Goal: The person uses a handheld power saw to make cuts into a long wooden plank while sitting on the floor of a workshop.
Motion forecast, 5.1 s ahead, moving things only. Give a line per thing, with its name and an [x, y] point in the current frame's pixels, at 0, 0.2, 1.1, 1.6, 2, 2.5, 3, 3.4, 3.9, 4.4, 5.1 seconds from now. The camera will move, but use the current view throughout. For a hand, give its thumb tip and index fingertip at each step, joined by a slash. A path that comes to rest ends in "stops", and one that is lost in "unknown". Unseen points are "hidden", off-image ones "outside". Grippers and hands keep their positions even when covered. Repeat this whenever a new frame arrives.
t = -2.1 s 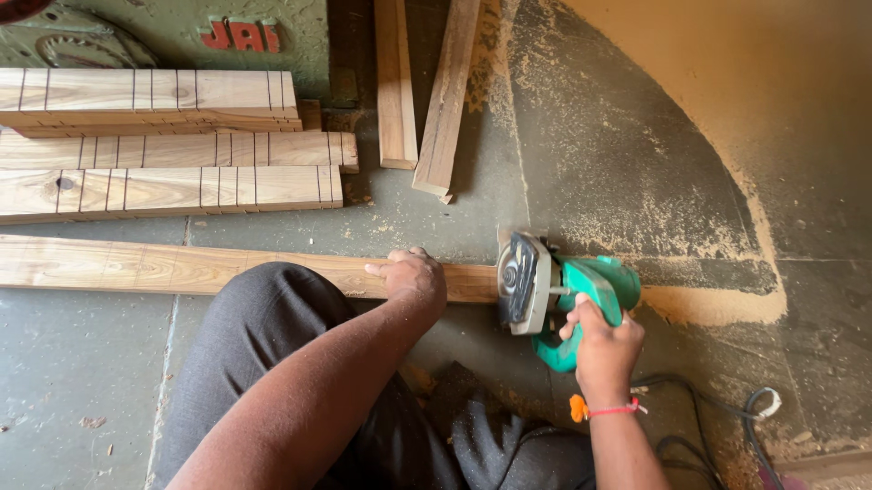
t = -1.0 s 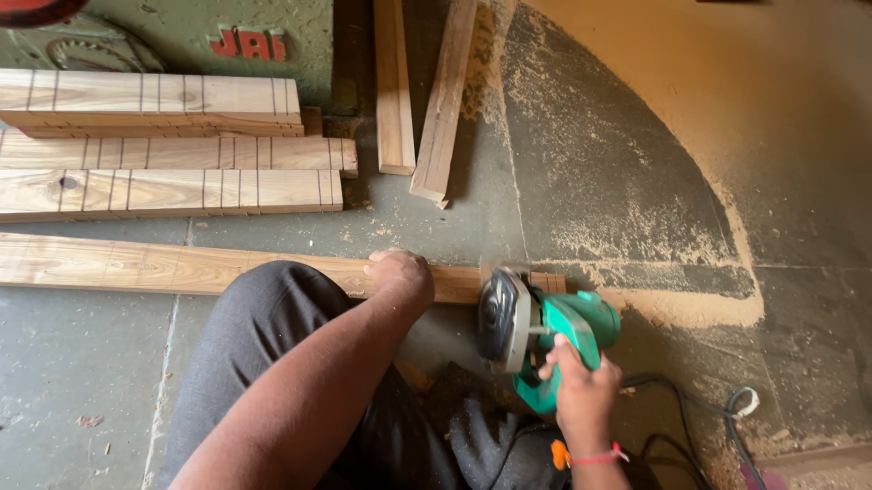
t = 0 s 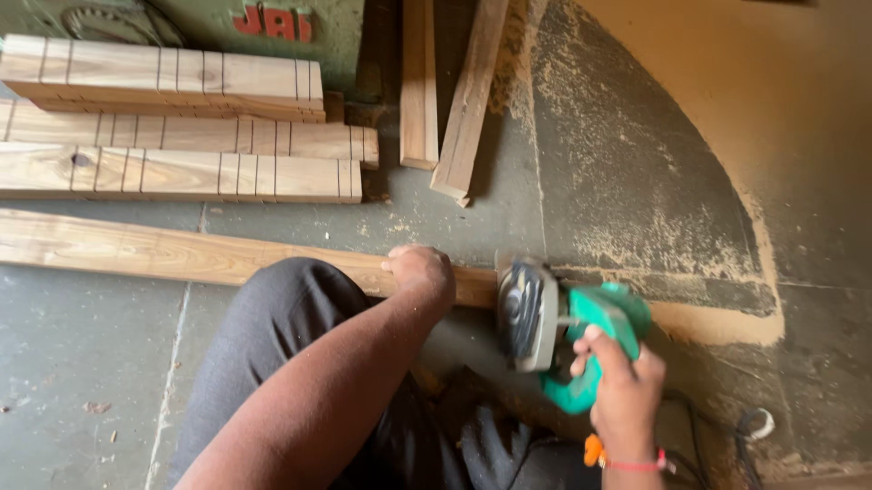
green handheld power saw: [565, 329] [557, 358] [552, 348] [551, 338] [550, 328] [552, 314] [552, 296] [553, 267] [596, 305] [669, 348] [665, 364]
long wooden plank: [272, 261] [280, 260] [273, 259] [272, 259] [270, 256] [281, 258] [289, 260] [296, 260] [264, 255] [305, 258] [363, 274]
left hand: [434, 293]/[422, 265] [433, 295]/[424, 265] [438, 297]/[422, 265] [437, 302]/[421, 265] [435, 303]/[420, 265] [440, 301]/[419, 263] [440, 298]/[421, 261] [438, 300]/[419, 260] [428, 281]/[416, 260] [418, 282]/[414, 265] [429, 292]/[422, 268]
right hand: [594, 334]/[586, 333] [580, 371]/[572, 374] [571, 362]/[563, 368] [569, 350]/[562, 357] [569, 340]/[563, 344] [569, 324]/[564, 324] [569, 303]/[562, 304] [569, 268]/[563, 269] [654, 319]/[638, 324] [741, 385]/[715, 383] [733, 404]/[719, 402]

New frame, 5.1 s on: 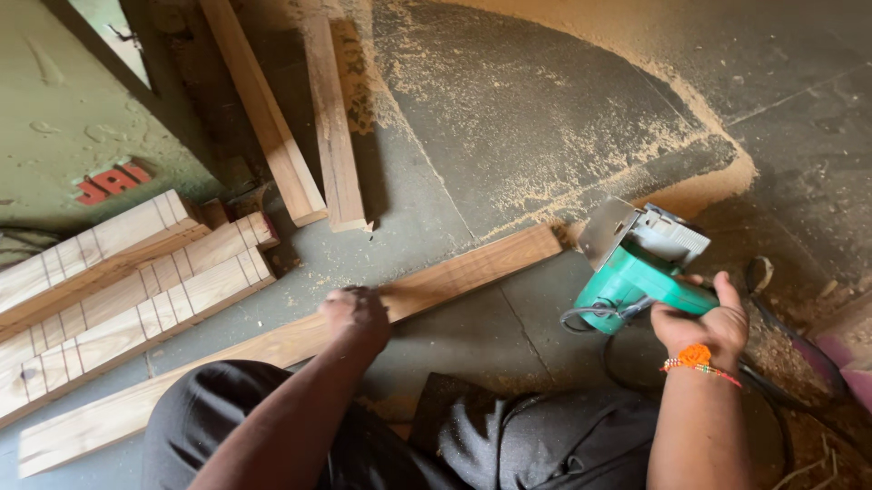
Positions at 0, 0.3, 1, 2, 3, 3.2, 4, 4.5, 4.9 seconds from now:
green handheld power saw: [640, 269] [649, 269] [642, 276] [644, 277] [493, 311] [486, 319] [475, 318] [483, 327] [476, 321]
long wooden plank: [307, 340] [327, 324] [330, 319] [333, 308] [340, 314] [335, 317] [322, 322] stops
left hand: [372, 325]/[361, 307] [388, 314]/[379, 283] [334, 353]/[313, 306] [326, 314]/[319, 293] [340, 316]/[325, 294] [345, 318]/[327, 290] [359, 325]/[339, 300] stops
right hand: [725, 273]/[710, 279] [724, 280]/[717, 282] [707, 297]/[705, 295] [711, 295]/[707, 291] [504, 327]/[499, 313] [502, 332]/[498, 321] [490, 322]/[490, 323] [498, 334]/[498, 337] [494, 327]/[491, 340]

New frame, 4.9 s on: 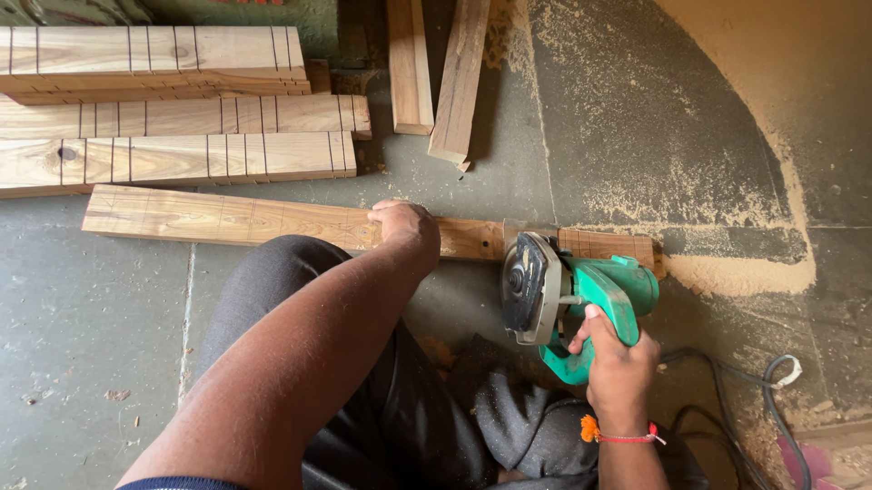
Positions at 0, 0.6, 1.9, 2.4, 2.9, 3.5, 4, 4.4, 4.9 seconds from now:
green handheld power saw: [574, 298] [573, 294] [570, 272] [568, 258] [569, 239] [580, 258] [575, 299] [569, 278] [570, 244]
left hand: [415, 252]/[399, 216] [417, 256]/[402, 215] [416, 257]/[401, 216] [414, 255]/[402, 215] [416, 253]/[402, 213] [419, 249]/[406, 215] [423, 248]/[417, 216] [423, 251]/[421, 211] [421, 253]/[419, 208]
right hand: [592, 311]/[582, 321] [591, 308]/[583, 310] [588, 281]/[582, 287] [587, 266]/[581, 269] [586, 241]/[581, 242] [612, 260]/[606, 260] [593, 314]/[586, 318] [588, 291]/[580, 298] [587, 246]/[584, 249]

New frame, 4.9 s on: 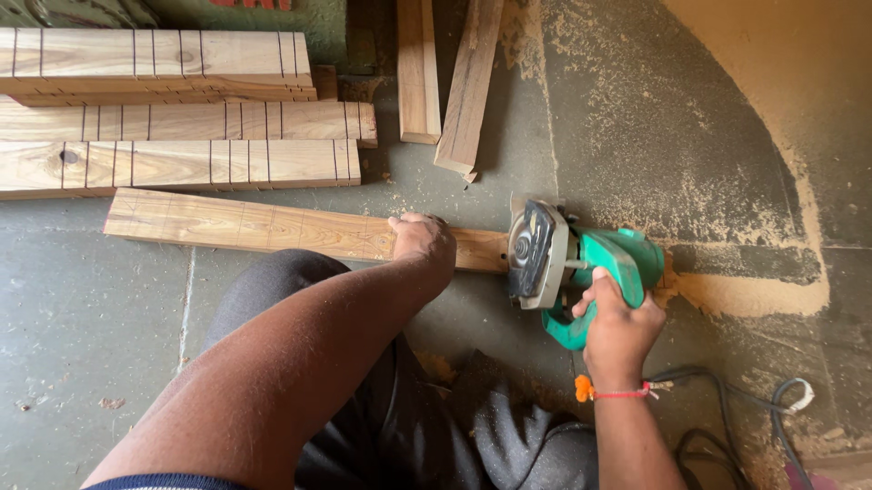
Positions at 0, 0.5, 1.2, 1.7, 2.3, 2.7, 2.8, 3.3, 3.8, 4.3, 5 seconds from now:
green handheld power saw: [582, 269] [579, 215] [599, 333] [592, 306] [592, 229] [583, 323] [576, 332] [577, 323] [577, 319] [576, 307] [577, 288]
long wooden plank: [390, 238] [400, 243] [427, 252] [420, 248] [424, 250] [420, 250] stops
right hand: [599, 273]/[596, 275] [610, 216]/[607, 216] [618, 347]/[613, 346] [612, 315]/[608, 318] [611, 229]/[609, 232] [614, 328]/[609, 330] [603, 344]/[599, 344] [599, 337]/[594, 338] [599, 332]/[595, 332] [599, 320]/[596, 321] [599, 298]/[595, 298]

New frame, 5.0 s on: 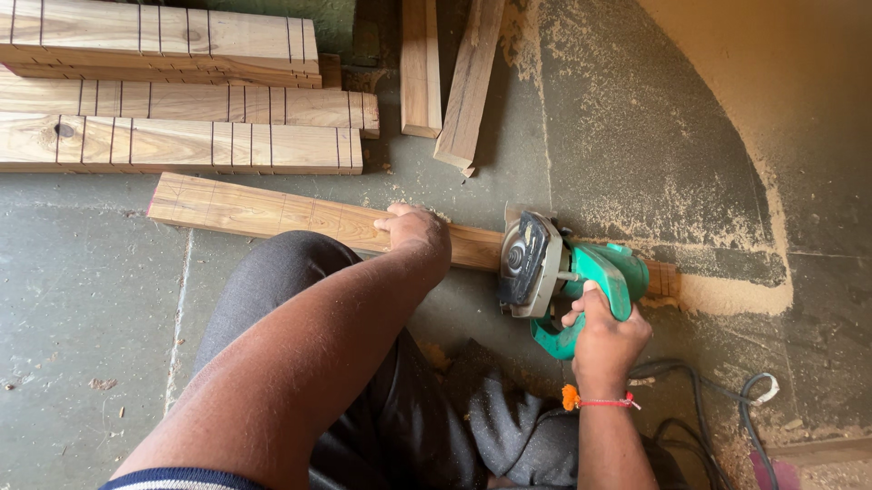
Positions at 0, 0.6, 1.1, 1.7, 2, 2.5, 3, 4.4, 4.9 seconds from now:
green handheld power saw: [570, 278] [568, 247] [620, 264] [644, 317] [670, 318] [619, 311] [600, 304] [596, 289] [596, 277]
long wooden plank: [413, 238] [417, 241] [420, 236] [446, 236] [516, 250] [520, 249] [510, 245] [503, 242] [504, 240]
left hand: [428, 261]/[417, 223] [427, 262]/[418, 221] [424, 247]/[415, 220] [393, 235]/[381, 201] [443, 265]/[446, 214] [415, 247]/[413, 208] [425, 250]/[424, 214] [428, 254]/[427, 215] [430, 256]/[427, 214]
right hand: [590, 287]/[586, 287] [589, 251]/[583, 252] [669, 273]/[658, 275] [670, 326]/[667, 322] [697, 333]/[695, 327] [644, 324]/[638, 323] [621, 317]/[615, 319] [620, 299]/[615, 302] [619, 284]/[616, 287]

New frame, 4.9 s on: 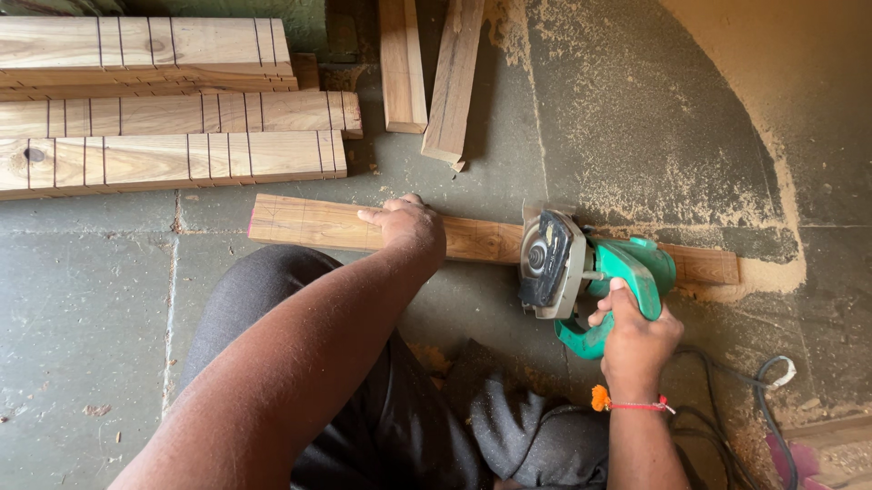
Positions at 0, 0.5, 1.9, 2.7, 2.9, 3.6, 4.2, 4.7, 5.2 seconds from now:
green handheld power saw: [591, 276] [592, 260] [574, 278] [575, 263] [562, 302] [559, 244] [578, 294] [579, 313] [575, 305]
long wooden plank: [495, 241] [495, 240] [488, 242] [495, 242] [491, 238] [492, 239] [505, 247] [521, 249] [519, 249]
right hand: [616, 282]/[613, 285] [614, 264]/[610, 264] [597, 288]/[593, 290] [605, 267]/[602, 266] [586, 312]/[582, 316] [580, 244]/[576, 246] [607, 300]/[604, 294] [599, 325]/[596, 326] [597, 316]/[594, 317]

